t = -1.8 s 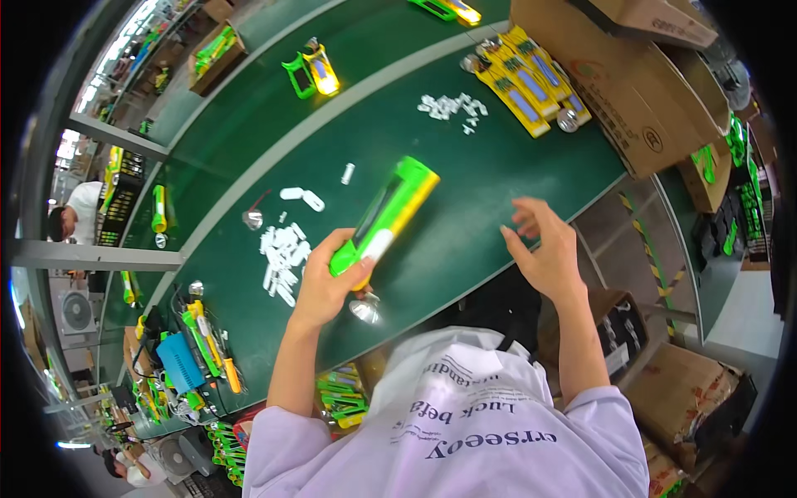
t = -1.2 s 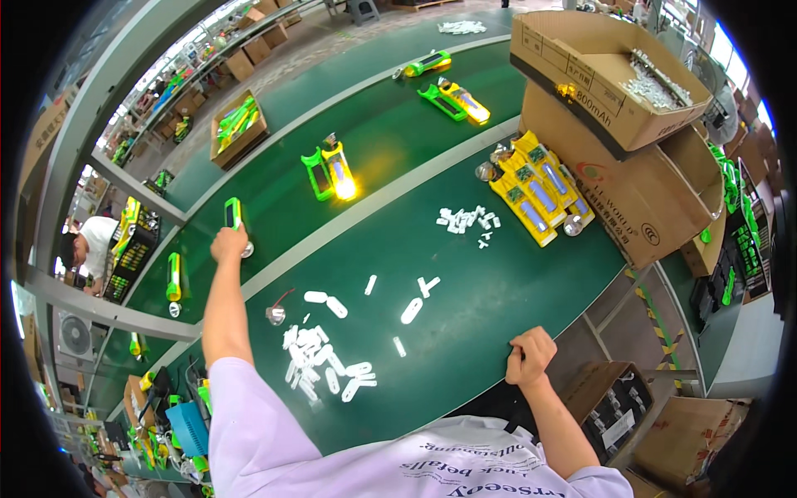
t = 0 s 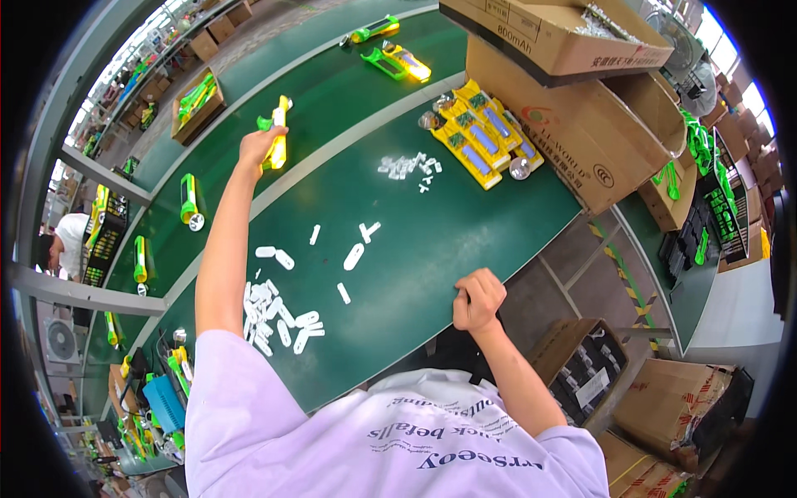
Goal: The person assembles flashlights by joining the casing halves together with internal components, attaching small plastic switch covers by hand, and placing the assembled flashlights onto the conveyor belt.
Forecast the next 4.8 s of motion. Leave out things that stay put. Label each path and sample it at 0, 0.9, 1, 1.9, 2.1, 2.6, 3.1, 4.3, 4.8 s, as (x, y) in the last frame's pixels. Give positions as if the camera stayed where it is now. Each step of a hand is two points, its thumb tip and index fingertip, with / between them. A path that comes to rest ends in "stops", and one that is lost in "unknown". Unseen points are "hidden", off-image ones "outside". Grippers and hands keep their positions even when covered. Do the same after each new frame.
green and yellow flashlight: (275, 134) (430, 301) (430, 303) (436, 305) (436, 309) (436, 308) (442, 312) stops
left hand: (285, 130)/(278, 143) (393, 298)/(394, 280) (398, 301)/(406, 289) (435, 330)/(413, 289) (439, 332)/(415, 290) (438, 332)/(414, 290) (443, 335)/(423, 292) (445, 336)/(427, 292) (450, 337)/(427, 293)
right hand: (463, 292)/(462, 288) (453, 296)/(430, 296) (453, 300)/(431, 300) (451, 310)/(430, 306) (452, 309)/(431, 306) (450, 316)/(429, 311) (457, 321)/(439, 309) stops

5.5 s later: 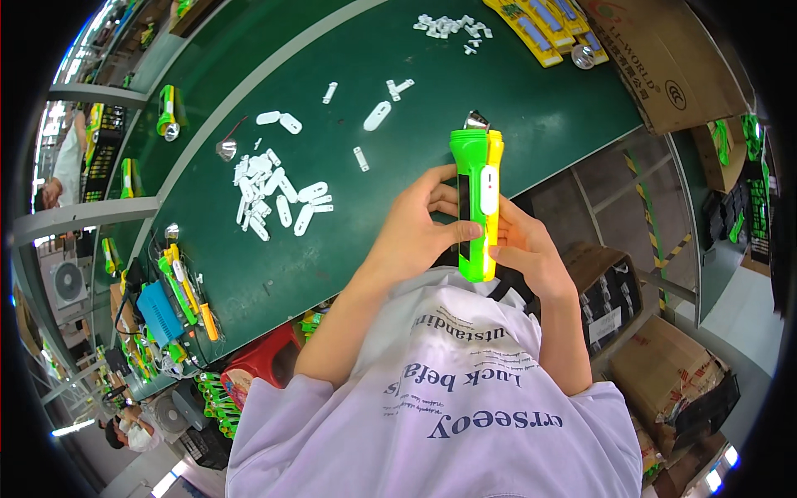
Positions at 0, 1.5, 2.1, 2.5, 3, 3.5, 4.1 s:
green and yellow flashlight: (478, 202) (498, 205) (503, 208) (505, 211) stops
white oval switch cover: hidden hidden hidden (353, 213) (369, 203) (360, 194) (381, 209)
left hand: (481, 235)/(466, 170) (418, 186)/(408, 175) (280, 186)/(277, 174) (331, 218)/(342, 210) (355, 229)/(371, 218) (358, 214)/(359, 202) (366, 220)/(369, 206)
right hand: (486, 250)/(477, 185) (467, 240)/(495, 198) (467, 244)/(490, 212) (469, 245)/(493, 217) (471, 250)/(494, 219) (471, 254)/(491, 221) (469, 257)/(488, 219)

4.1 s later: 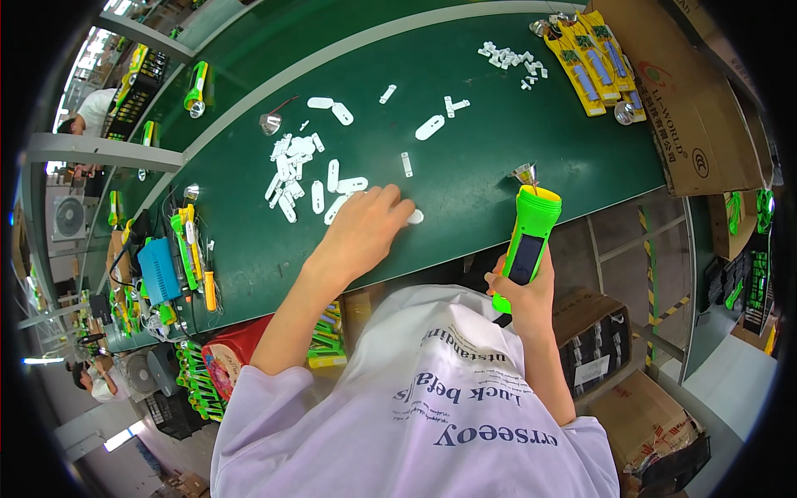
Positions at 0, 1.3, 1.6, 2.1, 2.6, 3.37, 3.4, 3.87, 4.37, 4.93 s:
green and yellow flashlight: (527, 247) (521, 258) (523, 259) (520, 259) (525, 260) (505, 249) (505, 249) (516, 260) (531, 267) (567, 274)
white oval switch cover: (413, 217) (498, 251) (501, 250) (505, 244) (514, 248) hidden hidden hidden (539, 269) (583, 277)
left hand: (397, 224)/(403, 212) (493, 267)/(494, 236) (501, 265)/(498, 238) (504, 260)/(503, 234) (509, 259)/(509, 248) (516, 244)/(508, 225) (516, 243)/(508, 225) (527, 269)/(516, 245) (516, 254)/(512, 236) (517, 80)/(518, 74)
right hand: (488, 278)/(512, 247) (486, 299)/(499, 248) (490, 298)/(503, 250) (485, 301)/(497, 246) (492, 302)/(502, 246) (471, 292)/(497, 270) (472, 292)/(497, 270) (482, 295)/(511, 268) (498, 296)/(503, 265) (553, 300)/(536, 271)

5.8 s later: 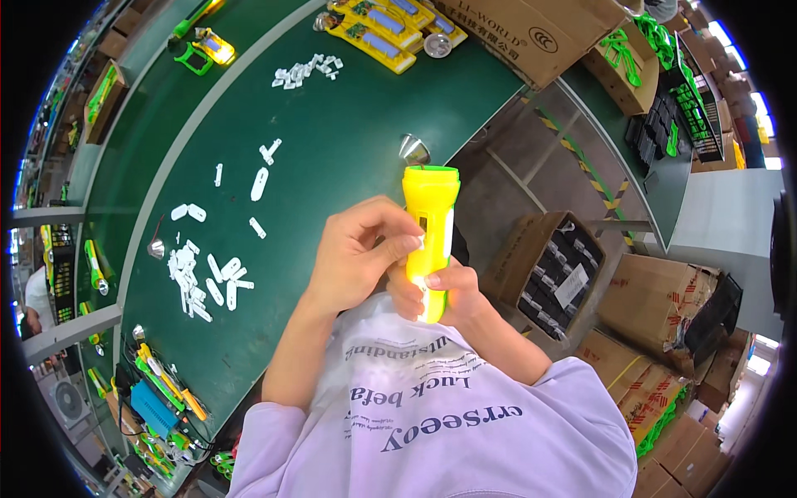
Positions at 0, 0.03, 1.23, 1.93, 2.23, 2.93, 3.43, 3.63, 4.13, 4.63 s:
green and yellow flashlight: (431, 239) (429, 240) (393, 262) (387, 266) (387, 268) (358, 301) (326, 278) (170, 164) (119, 163) (115, 184)
green and yellow flashlight: (205, 51) (205, 51) (205, 51) (205, 51) (205, 51) (205, 51) (205, 51) (205, 51) (205, 51) (155, 55)
white oval switch cover: (448, 233) (448, 234) (404, 257) (399, 260) (398, 261) (360, 303) hidden hidden hidden hidden
left hand: (414, 242)/(415, 235) (413, 241)/(413, 234) (381, 233)/(373, 197) (374, 242)/(361, 205) (368, 246)/(360, 205) (331, 286)/(341, 264) (317, 308)/(301, 265) (179, 200)/(168, 199) (127, 152)/(112, 168) (208, 65)/(182, 85)
right hand: (430, 280)/(402, 259) (429, 282)/(400, 262) (373, 305)/(374, 289) (372, 307)/(372, 295) (373, 309)/(373, 299) (365, 349)/(359, 320) (372, 270)/(352, 235) (375, 202)/(375, 165) (388, 208)/(383, 191) (386, 208)/(382, 195)

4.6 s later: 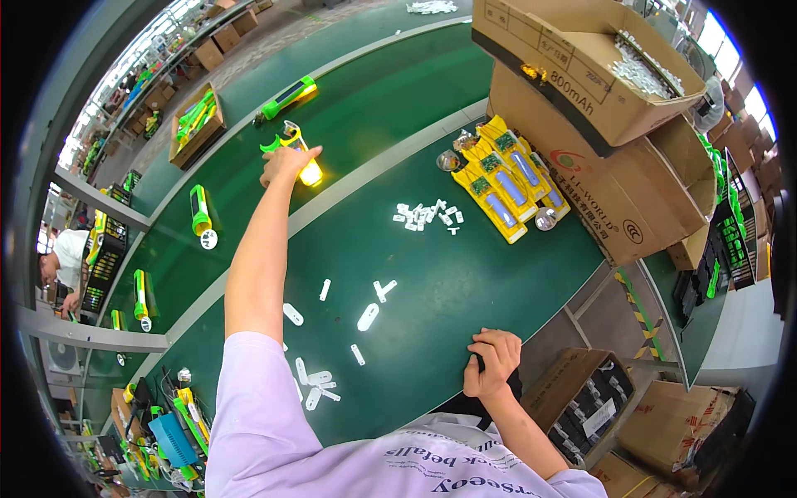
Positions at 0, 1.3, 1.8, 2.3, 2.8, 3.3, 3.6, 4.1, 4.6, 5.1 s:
green and yellow flashlight: (294, 157) (471, 387) (467, 391) (469, 400) (475, 394) (475, 392) (477, 393) (475, 398) (484, 393) (499, 393)
left hand: (316, 147)/(284, 155) (405, 351)/(417, 341) (425, 379)/(423, 346) (456, 400)/(439, 362) (466, 397)/(448, 364) (474, 400)/(456, 371) (479, 401)/(461, 372) (471, 398)/(457, 385) (485, 403)/(476, 390) (260, 304)/(261, 291)
right hand: (474, 359)/(475, 349) (480, 366)/(455, 359) (473, 376)/(453, 361) (461, 387)/(449, 367) (478, 377)/(455, 366) (484, 381)/(462, 368) (489, 383)/(465, 373) (488, 386)/(468, 370) (463, 411)/(485, 373) (470, 408)/(489, 380)

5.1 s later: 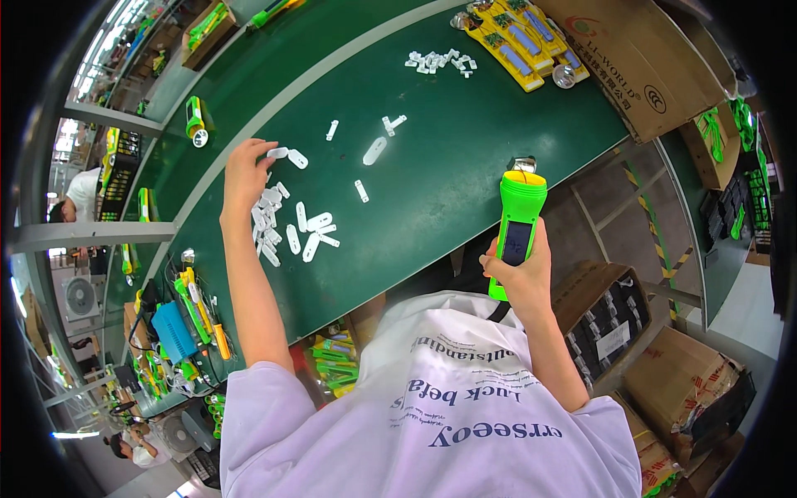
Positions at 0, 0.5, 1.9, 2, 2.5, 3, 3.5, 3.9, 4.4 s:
green and yellow flashlight: (517, 234) (512, 243) (503, 249) (504, 249) (501, 250) (505, 249) (493, 255) (487, 243) (492, 260)
white oval switch cover: (276, 153) (283, 149) (425, 226) (438, 234) (483, 235) (493, 229) (481, 237) (486, 249) (493, 262)
left hand: (267, 158)/(269, 145) (282, 154)/(273, 150) (410, 242)/(428, 223) (423, 246)/(440, 227) (483, 250)/(480, 226) (489, 246)/(488, 227) (493, 241)/(484, 240) (494, 242)/(481, 234) (488, 249)/(475, 246)
right hand: (484, 260)/(506, 228) (481, 269)/(499, 234) (480, 279)/(489, 238) (481, 282)/(489, 240) (478, 284)/(482, 236) (483, 281)/(488, 231) (474, 286)/(480, 240) (467, 278)/(487, 253) (471, 291)/(480, 259)

